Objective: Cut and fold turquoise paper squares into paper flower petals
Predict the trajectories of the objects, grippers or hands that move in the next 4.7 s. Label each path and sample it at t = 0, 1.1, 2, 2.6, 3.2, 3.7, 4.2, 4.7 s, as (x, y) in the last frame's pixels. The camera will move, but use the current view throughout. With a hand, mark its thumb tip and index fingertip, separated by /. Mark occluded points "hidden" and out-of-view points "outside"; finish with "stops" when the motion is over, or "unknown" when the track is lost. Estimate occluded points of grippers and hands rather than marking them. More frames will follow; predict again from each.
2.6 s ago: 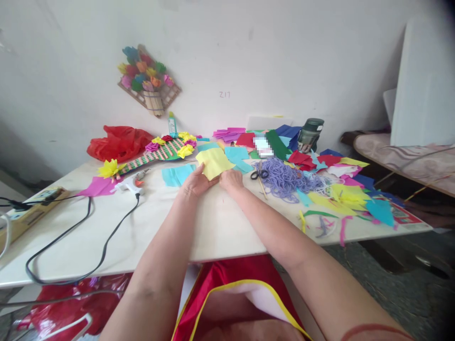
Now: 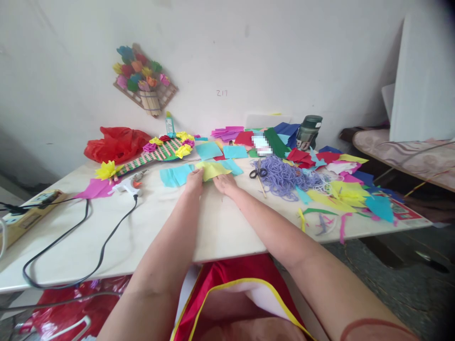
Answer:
yellow paper sheet: (214, 171) (215, 174) (213, 177) (210, 179) stops
turquoise paper sheet: (229, 169) (231, 172) (229, 173) (226, 177) stops
left hand: (205, 167)/(206, 167) (208, 171)/(207, 171) (207, 176)/(202, 174) (206, 174)/(201, 175) (203, 169)/(204, 173) (204, 177)/(197, 169) unknown
right hand: (213, 175)/(212, 173) (222, 169)/(222, 159) (222, 176)/(224, 170) (210, 181)/(210, 172) (209, 182)/(211, 174) unknown

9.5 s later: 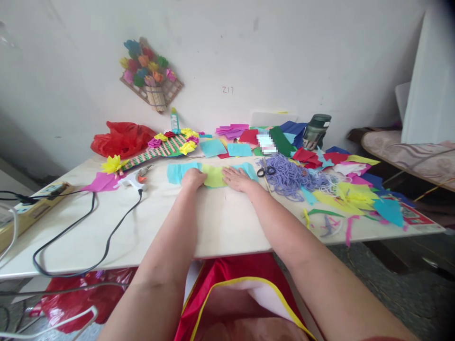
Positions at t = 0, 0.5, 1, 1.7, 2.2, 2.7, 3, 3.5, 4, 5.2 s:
left hand: (205, 177)/(204, 179) (207, 176)/(204, 177) (208, 175)/(204, 172) (207, 176)/(203, 174) (208, 176)/(204, 174) (207, 176)/(203, 174) (207, 175)/(203, 175) (209, 171)/(205, 171) (213, 166)/(211, 170) (214, 176)/(215, 172)

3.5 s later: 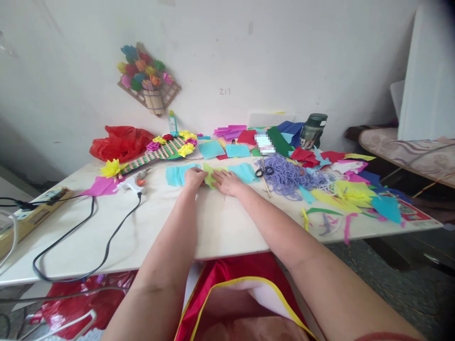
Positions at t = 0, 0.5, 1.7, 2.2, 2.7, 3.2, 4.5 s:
yellow paper sheet: (210, 176) (215, 177) (221, 175) (219, 176) (222, 178) (222, 171) hidden
left hand: (207, 173)/(204, 172) (212, 167)/(210, 171) (212, 178)/(214, 173) (214, 179)/(214, 173) (217, 181)/(215, 175) (216, 180)/(217, 176) (217, 181)/(216, 172)
right hand: (212, 183)/(212, 175) (214, 183)/(211, 175) (214, 183)/(216, 173) (213, 183)/(217, 169) (223, 179)/(218, 165) (218, 181)/(215, 173) (219, 182)/(216, 173)

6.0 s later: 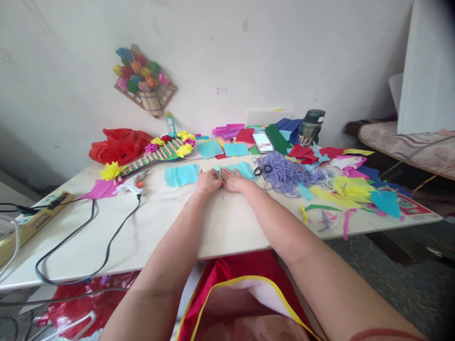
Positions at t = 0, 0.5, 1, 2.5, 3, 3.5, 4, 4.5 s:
yellow paper sheet: hidden hidden hidden (223, 172) (220, 171) (217, 170) (214, 169) (211, 162)
turquoise paper sheet: (236, 170) (236, 171) (235, 171) (236, 171) (226, 171) (224, 169) (220, 166) (220, 164)
right hand: (219, 181)/(218, 173) (222, 182)/(218, 168) (223, 177)/(218, 168) (222, 176)/(223, 163) (226, 174)/(226, 164) (230, 173)/(231, 161) (221, 170)/(216, 164) (215, 177)/(215, 176)

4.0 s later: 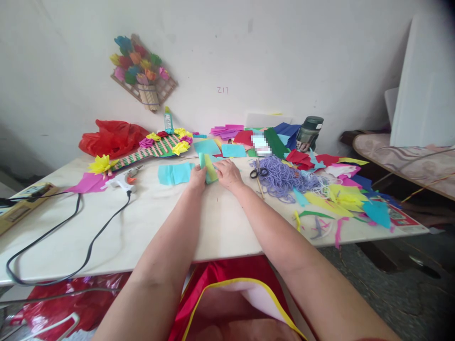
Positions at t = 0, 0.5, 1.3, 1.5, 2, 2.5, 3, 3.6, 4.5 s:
yellow paper sheet: (210, 169) (208, 162) (206, 163) (206, 163) (205, 163) (209, 158) (210, 159) (207, 160) (205, 162)
turquoise paper sheet: (216, 167) (216, 164) (214, 164) (214, 164) (211, 162) (213, 158) (213, 158) (212, 159) (210, 161)
left hand: (209, 167)/(209, 165) (209, 165)/(210, 162) (201, 160)/(203, 157) (202, 162)/(202, 157) (201, 162)/(204, 157) (210, 166)/(209, 156) (212, 165)/(208, 156) (204, 161)/(204, 154) (197, 158)/(200, 155)
right hand: (217, 171)/(212, 165) (210, 177)/(210, 176) (213, 175)/(211, 176) (213, 175)/(212, 177) (213, 176)/(211, 179) (215, 174)/(213, 173) (214, 174)/(215, 172) (211, 169)/(215, 178) (212, 171)/(217, 177)

